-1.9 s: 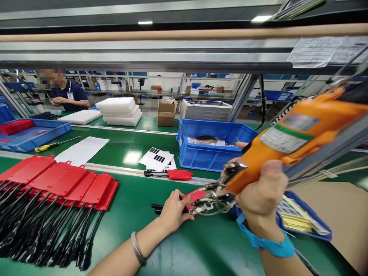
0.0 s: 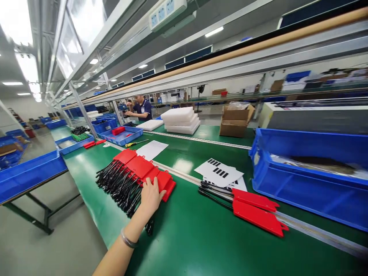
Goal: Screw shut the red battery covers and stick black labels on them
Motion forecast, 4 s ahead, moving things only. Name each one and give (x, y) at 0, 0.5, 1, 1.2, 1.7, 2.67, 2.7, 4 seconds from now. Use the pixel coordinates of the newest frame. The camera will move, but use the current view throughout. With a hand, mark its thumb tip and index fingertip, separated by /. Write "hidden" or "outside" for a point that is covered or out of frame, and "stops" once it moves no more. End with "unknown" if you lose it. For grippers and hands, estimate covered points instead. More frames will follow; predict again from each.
orange electric screwdriver: hidden hidden outside outside hidden outside outside (367, 190)
red battery cover with black cables: (154, 179) (253, 241) (272, 258) (271, 258) (277, 263) (282, 266) (282, 266) (292, 274)
left hand: (162, 190)/(155, 178) (235, 245)/(244, 228) outside/(277, 261) outside/(277, 262) (264, 273)/(276, 259) (261, 269)/(275, 256) (261, 269)/(275, 256) outside/(282, 259)

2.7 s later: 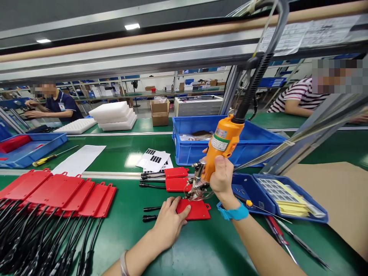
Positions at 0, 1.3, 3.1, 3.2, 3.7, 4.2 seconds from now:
orange electric screwdriver: (222, 143) (209, 151) hidden hidden hidden hidden
red battery cover with black cables: (193, 210) (198, 212) (180, 186) (180, 186) (177, 185) (177, 185)
red battery cover with black cables: hidden hidden hidden hidden (57, 191) (142, 188)
left hand: (184, 222)/(190, 207) (191, 223)/(193, 206) (166, 192)/(162, 173) (160, 193)/(157, 174) (68, 202)/(62, 191) (135, 202)/(139, 189)
right hand: (220, 154)/(205, 154) (206, 159)/(194, 157) unknown

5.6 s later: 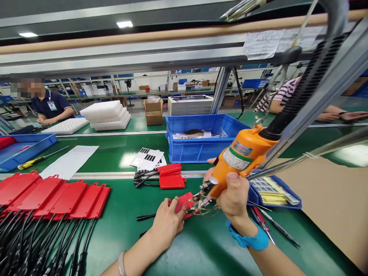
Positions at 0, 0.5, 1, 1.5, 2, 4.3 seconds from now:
orange electric screwdriver: (239, 157) (221, 133) (211, 139) (217, 125) (190, 139) hidden
red battery cover with black cables: (184, 205) (188, 208) (187, 206) (191, 205) (189, 205) (176, 189)
left hand: (182, 221)/(185, 207) (179, 219)/(186, 206) (180, 220)/(186, 206) (186, 219)/(186, 201) (186, 219)/(186, 202) (131, 197)/(130, 177)
right hand: (232, 168)/(213, 160) (217, 142)/(202, 141) (208, 151)/(195, 151) (212, 137)/(195, 133) (187, 148)/(178, 150) unknown

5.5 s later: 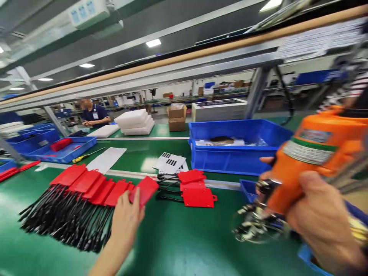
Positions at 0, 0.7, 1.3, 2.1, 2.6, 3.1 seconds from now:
orange electric screwdriver: (308, 153) (277, 157) (266, 173) (259, 150) (253, 152) (264, 154)
red battery cover with black cables: (144, 191) (210, 223) (209, 225) (221, 229) stops
left hand: (138, 204)/(138, 190) (204, 238)/(207, 221) (206, 239)/(208, 223) (208, 239)/(216, 225) (206, 238)/(217, 225) (207, 239)/(215, 221)
right hand: (298, 166)/(268, 160) (268, 172)/(243, 162) (262, 186)/(239, 178) (260, 160)/(236, 156) (251, 160)/(231, 157) (264, 163)/(240, 163)

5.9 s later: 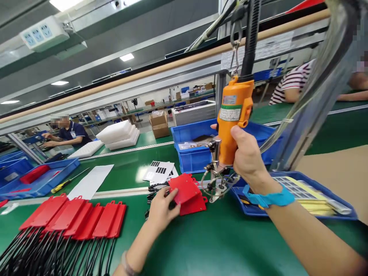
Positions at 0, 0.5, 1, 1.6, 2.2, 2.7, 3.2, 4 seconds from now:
orange electric screwdriver: (232, 115) (232, 127) (232, 138) (230, 153) (230, 156) (242, 168) (261, 116) (217, 148)
red battery cover with black cables: (107, 219) (93, 224) (103, 221) (197, 228) (197, 224) (197, 223) (200, 224) (205, 226)
left hand: (176, 205)/(178, 190) (122, 217)/(114, 202) (113, 225)/(110, 212) (203, 244)/(203, 227) (203, 244)/(203, 230) (203, 244)/(204, 226) (202, 243)/(204, 224) (203, 242)/(207, 225)

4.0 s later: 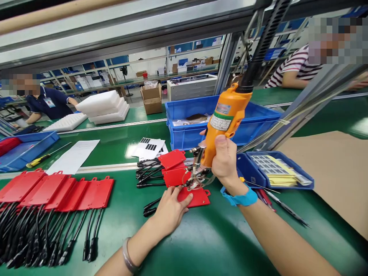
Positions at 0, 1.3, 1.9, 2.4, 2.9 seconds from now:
orange electric screwdriver: (223, 121) (193, 129) (303, 76) (236, 141) (237, 157)
red battery cover with black cables: (193, 198) (194, 197) (192, 193) (188, 196) (188, 190)
left hand: (187, 208)/(192, 194) (192, 208)/(193, 193) (194, 211)/(190, 194) (195, 208)/(193, 197) (192, 207)/(191, 197)
right hand: (220, 132)/(202, 135) (190, 141)/(182, 145) (296, 114)/(232, 112) (227, 156)/(205, 147) (222, 177)/(204, 182)

